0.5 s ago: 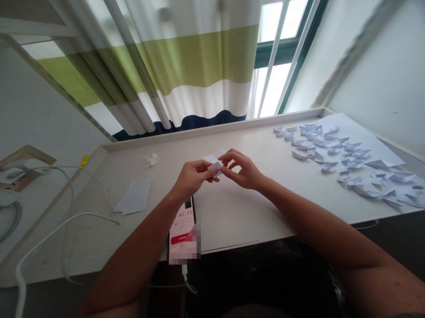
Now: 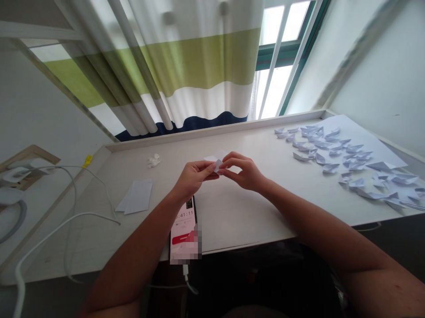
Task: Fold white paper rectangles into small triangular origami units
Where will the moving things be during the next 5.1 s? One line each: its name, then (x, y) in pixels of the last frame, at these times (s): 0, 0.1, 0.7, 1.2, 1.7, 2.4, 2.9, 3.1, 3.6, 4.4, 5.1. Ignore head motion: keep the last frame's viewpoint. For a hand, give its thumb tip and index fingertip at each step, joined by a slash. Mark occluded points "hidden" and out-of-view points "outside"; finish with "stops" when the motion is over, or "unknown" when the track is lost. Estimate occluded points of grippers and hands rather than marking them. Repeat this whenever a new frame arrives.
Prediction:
left hand: (220, 165)/(221, 167) (222, 166)/(221, 165) (224, 167)/(219, 171) (227, 171)/(219, 163) (224, 168)/(219, 166) (224, 167)/(220, 166) (221, 164)/(218, 165) (219, 162)/(216, 161) (220, 166)/(212, 158) (226, 174)/(222, 167) (226, 171)/(222, 165)
right hand: (219, 172)/(220, 172) (220, 169)/(222, 171) (220, 163)/(225, 167) (222, 161)/(222, 162) (220, 164)/(222, 163) (221, 164)/(222, 164) (218, 169)/(219, 167) (220, 164)/(215, 164) (223, 167)/(216, 157) (220, 170)/(226, 169) (219, 164)/(224, 173)

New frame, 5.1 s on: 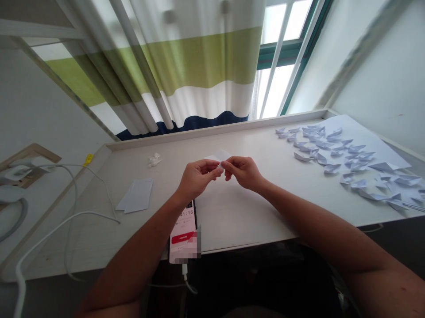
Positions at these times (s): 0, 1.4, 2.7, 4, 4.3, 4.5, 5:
left hand: (226, 171)/(222, 165) (224, 169)/(221, 159) (220, 161)/(217, 158) (223, 166)/(222, 163) (226, 169)/(225, 168) (226, 171)/(225, 169) (220, 161)/(215, 161)
right hand: (219, 163)/(224, 173) (221, 167)/(218, 163) (219, 167)/(222, 164) (220, 166)/(222, 170) (220, 168)/(222, 174) (219, 170)/(222, 175) (225, 158)/(228, 161)

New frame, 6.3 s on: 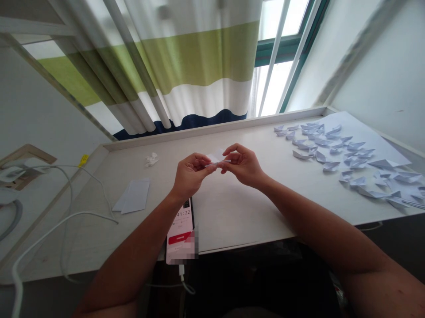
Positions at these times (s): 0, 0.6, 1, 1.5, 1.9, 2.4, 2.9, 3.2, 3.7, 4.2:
small white origami boat: (218, 162) (216, 163) (218, 164) (218, 166) (216, 165) (219, 165) (262, 150) (292, 137) (290, 145) (289, 148)
left hand: (221, 167)/(211, 164) (218, 166)/(212, 161) (218, 165)/(215, 166) (220, 170)/(218, 162) (219, 169)/(216, 163) (219, 170)/(216, 166) (265, 153)/(256, 151) (285, 144)/(284, 142) (283, 149)/(284, 146) (198, 151)/(197, 152)
right hand: (216, 167)/(225, 158) (219, 161)/(221, 164) (217, 163)/(216, 161) (215, 168)/(216, 167) (217, 163)/(223, 168) (221, 160)/(229, 169) (270, 150)/(264, 152) (297, 135)/(296, 138) (294, 144)/(294, 143) (221, 156)/(220, 154)

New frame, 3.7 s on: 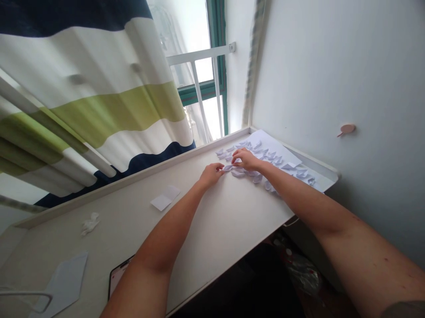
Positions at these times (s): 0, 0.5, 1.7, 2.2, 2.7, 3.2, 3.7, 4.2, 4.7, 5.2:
creased white paper rectangle: (165, 198) (165, 198) (145, 207) (145, 217) (150, 211) (149, 212) (155, 219) (150, 219) (156, 226) (158, 231)
left hand: (224, 172)/(224, 170) (141, 201)/(141, 202) (143, 211)/(148, 209) (140, 215)/(144, 219) (149, 218)/(145, 202) (150, 217)/(150, 210) (148, 224)/(153, 214) (148, 223)/(150, 220) (151, 225)/(152, 226) (152, 225)/(154, 225)
right hand: (232, 165)/(232, 165) (166, 199)/(166, 196) (142, 206)/(157, 204) (149, 218)/(161, 212) (152, 215)/(155, 210) (156, 215)/(155, 211) (153, 212)/(160, 211) (147, 219)/(159, 217) (148, 220)/(157, 217) (146, 227)/(163, 225)

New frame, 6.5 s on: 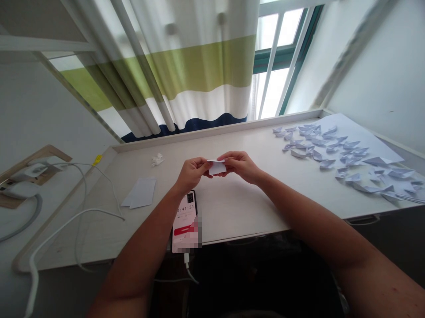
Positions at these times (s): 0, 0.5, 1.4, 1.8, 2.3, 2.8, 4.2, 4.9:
left hand: (217, 162)/(214, 166) (219, 168)/(217, 164) (221, 172)/(219, 168) (222, 171)/(219, 175) (222, 169)/(221, 170) (218, 164)/(216, 167) (215, 160)/(212, 165) (215, 160)/(210, 164)
right hand: (220, 162)/(217, 162) (220, 159)/(226, 162) (215, 170)/(219, 175) (215, 163)/(220, 171) (222, 151)/(226, 164) (211, 173)/(213, 150) (220, 158)/(222, 160) (221, 158)/(220, 162)

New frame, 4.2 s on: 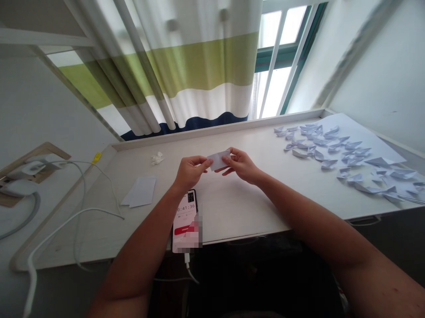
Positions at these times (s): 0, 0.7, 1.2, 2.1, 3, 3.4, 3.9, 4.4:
left hand: (217, 159)/(213, 164) (216, 159)/(211, 163) (215, 155)/(211, 158) (215, 153)/(211, 156) (220, 162)/(216, 165) stops
right hand: (221, 157)/(224, 159) (223, 157)/(221, 161) (214, 166)/(212, 166) (212, 163)/(211, 167) (220, 155)/(216, 165) (216, 162)/(217, 170) (221, 155)/(220, 168) (222, 153)/(221, 166)

